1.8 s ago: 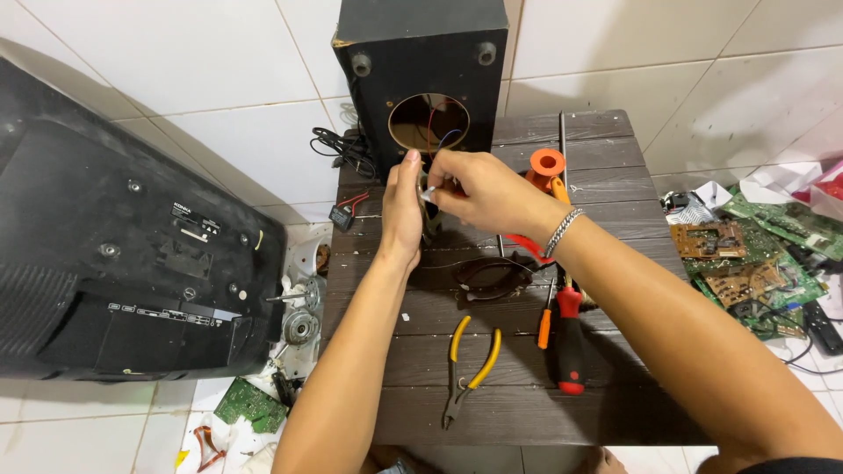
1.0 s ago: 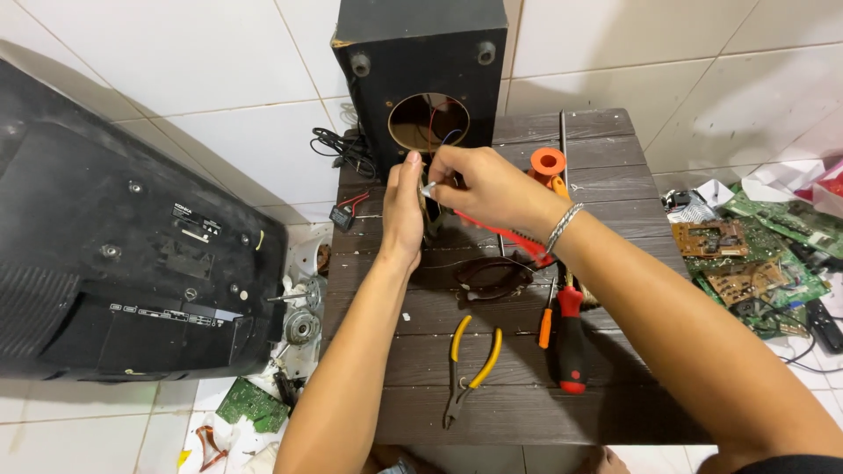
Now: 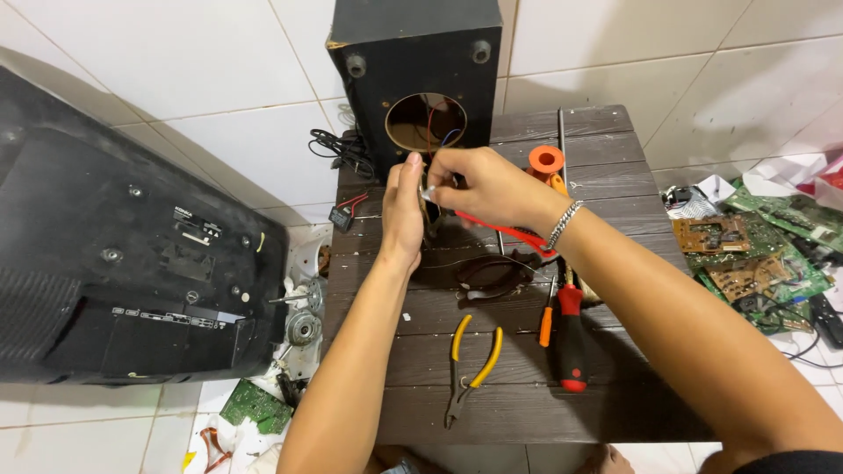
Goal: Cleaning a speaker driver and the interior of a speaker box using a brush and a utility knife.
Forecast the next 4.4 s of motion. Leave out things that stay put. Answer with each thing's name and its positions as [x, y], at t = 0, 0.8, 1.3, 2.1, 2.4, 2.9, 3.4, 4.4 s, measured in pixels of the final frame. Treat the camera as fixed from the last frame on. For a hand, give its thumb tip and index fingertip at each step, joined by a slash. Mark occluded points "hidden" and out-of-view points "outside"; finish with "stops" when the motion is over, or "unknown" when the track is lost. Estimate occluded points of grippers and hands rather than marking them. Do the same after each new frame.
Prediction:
small round speaker driver: [429, 215] [430, 213] [433, 208] [426, 200] [424, 204] [417, 200] [420, 203] [431, 202]
red utility knife: [501, 229] [495, 233] [497, 240] [488, 255] [487, 262] [488, 259] [480, 260] [500, 249]
left hand: [414, 154]/[426, 171] [415, 156]/[427, 169] [422, 163]/[429, 171] [412, 172]/[407, 153] [407, 177]/[409, 148] [397, 177]/[407, 147] [404, 179]/[410, 149] [421, 182]/[428, 148]

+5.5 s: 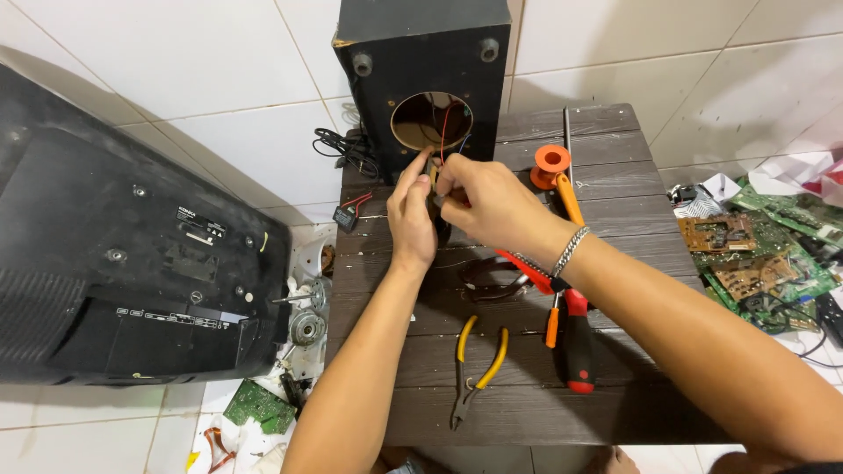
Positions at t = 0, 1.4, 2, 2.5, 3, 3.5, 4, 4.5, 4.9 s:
red utility knife: [510, 258] [508, 260] [511, 254] [504, 254] [502, 254] [501, 253] [495, 253] [488, 257] [498, 251]
left hand: [427, 182]/[433, 147] [426, 184]/[430, 148] [436, 190]/[443, 152] [436, 190]/[442, 150] [435, 190]/[440, 151] [434, 189]/[440, 151] [427, 183]/[431, 149] [439, 186]/[442, 151] [460, 206]/[449, 155]
right hand: [449, 207]/[449, 199] [452, 200]/[448, 191] [462, 195]/[457, 190] [460, 189]/[457, 188] [464, 191]/[454, 189] [464, 189]/[456, 188] [456, 196]/[448, 192] [461, 185]/[457, 184] [468, 179]/[465, 181]

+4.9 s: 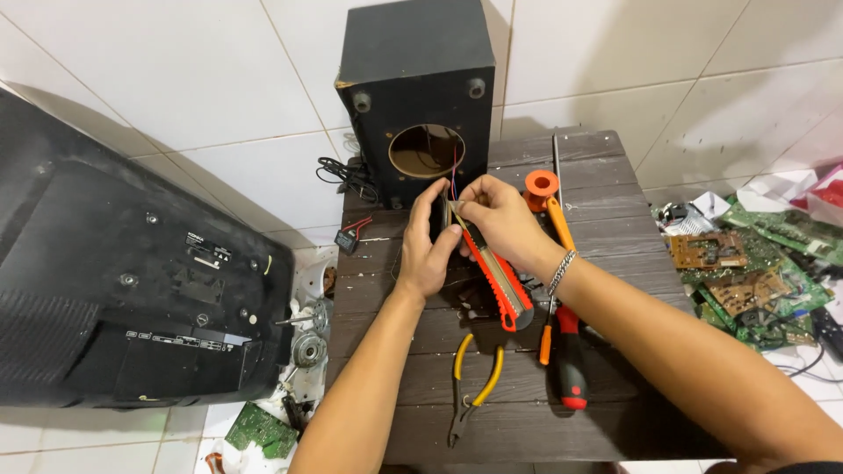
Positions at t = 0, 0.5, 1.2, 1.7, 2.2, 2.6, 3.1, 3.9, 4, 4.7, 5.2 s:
red utility knife: [495, 274] [509, 278] [504, 281] [509, 281] [507, 281] [500, 281] [501, 283] [504, 281] [502, 281] [496, 287] [478, 282]
left hand: [457, 232]/[446, 184] [448, 230]/[449, 186] [444, 232]/[449, 186] [446, 230]/[452, 186] [446, 232]/[452, 187] [443, 232]/[449, 190] [443, 230]/[449, 188] [440, 224]/[452, 185] [442, 224]/[452, 185] [434, 223]/[446, 185] [435, 219]/[444, 176]
right hand: [464, 206]/[461, 208] [460, 215]/[456, 215] [457, 216]/[455, 217] [457, 217]/[455, 217] [460, 215]/[458, 215] [461, 216]/[457, 215] [458, 220]/[454, 219] [461, 221]/[456, 218] [461, 218]/[456, 217] [458, 227]/[451, 223] [457, 214]/[455, 215]

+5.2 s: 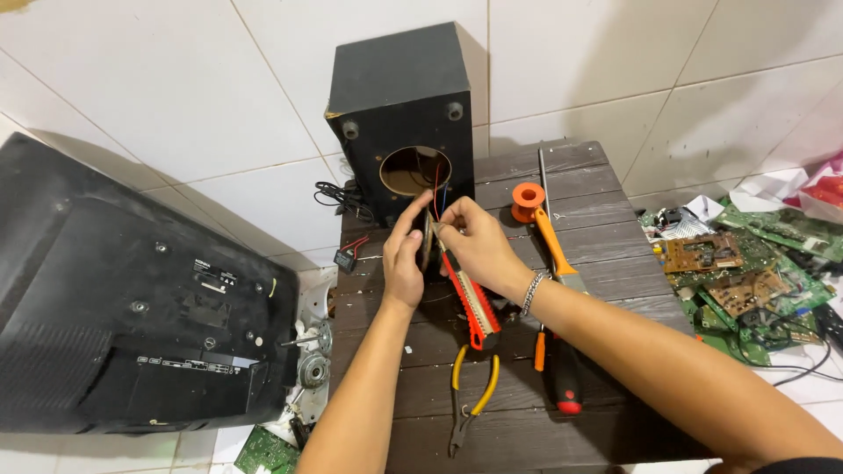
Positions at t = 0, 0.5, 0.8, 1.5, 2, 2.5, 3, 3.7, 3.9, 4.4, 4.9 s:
red utility knife: [468, 292] [472, 290] [475, 296] [478, 291] [488, 282] [494, 282] [488, 279] [489, 285] [487, 282] [489, 280] [498, 276]
left hand: [422, 234]/[430, 193] [403, 206]/[429, 201] [413, 208]/[418, 206] [429, 227]/[422, 202] [428, 227]/[430, 200] [426, 226]/[429, 201] [425, 224]/[428, 199] [423, 224]/[428, 199] [421, 224]/[427, 199] [425, 223]/[430, 199] [431, 226]/[434, 201]

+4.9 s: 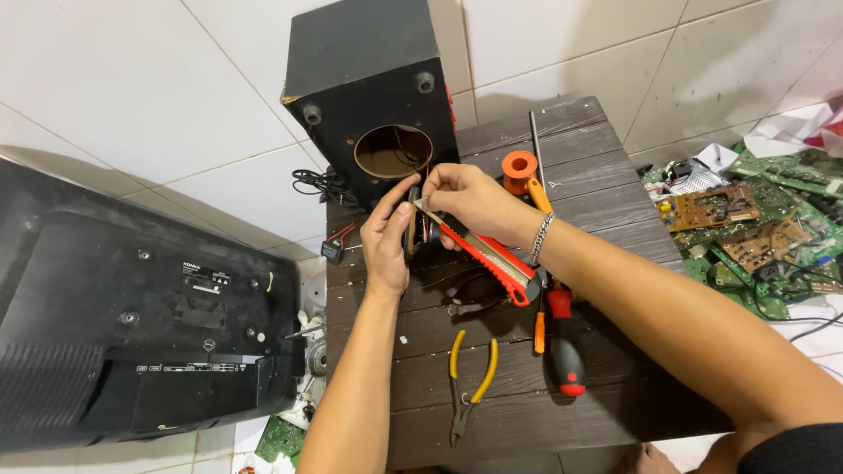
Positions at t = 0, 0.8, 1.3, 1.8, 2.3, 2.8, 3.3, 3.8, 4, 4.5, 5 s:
small round speaker driver: [418, 224] [417, 225] [412, 221] [426, 220] [411, 220] [413, 225] [412, 233] [408, 209] [406, 215] [409, 238] [402, 224]
red utility knife: [487, 255] [485, 258] [476, 259] [553, 215] [587, 222] [590, 234] stops
orange-handled paintbrush: [541, 199] [541, 199] [541, 199] [541, 199] [541, 199] [515, 244] [313, 303] [323, 331] [329, 317] [218, 327] [336, 250]
left hand: [414, 207]/[416, 179] [412, 205]/[414, 179] [406, 204]/[409, 178] [424, 203]/[417, 177] [397, 198]/[399, 178] [398, 198]/[397, 178] [392, 210]/[395, 190] [381, 201]/[390, 199] [380, 201]/[389, 203] [395, 209]/[394, 189] [386, 202]/[388, 181]
right hand: [429, 203]/[425, 203] [425, 205]/[424, 204] [427, 207]/[418, 204] [520, 145]/[519, 137] [567, 173]/[578, 167] [544, 190]/[559, 186] [460, 175]/[454, 188] [474, 185]/[461, 214] [491, 181]/[479, 207] [456, 226]/[452, 233] [449, 242]/[439, 255]

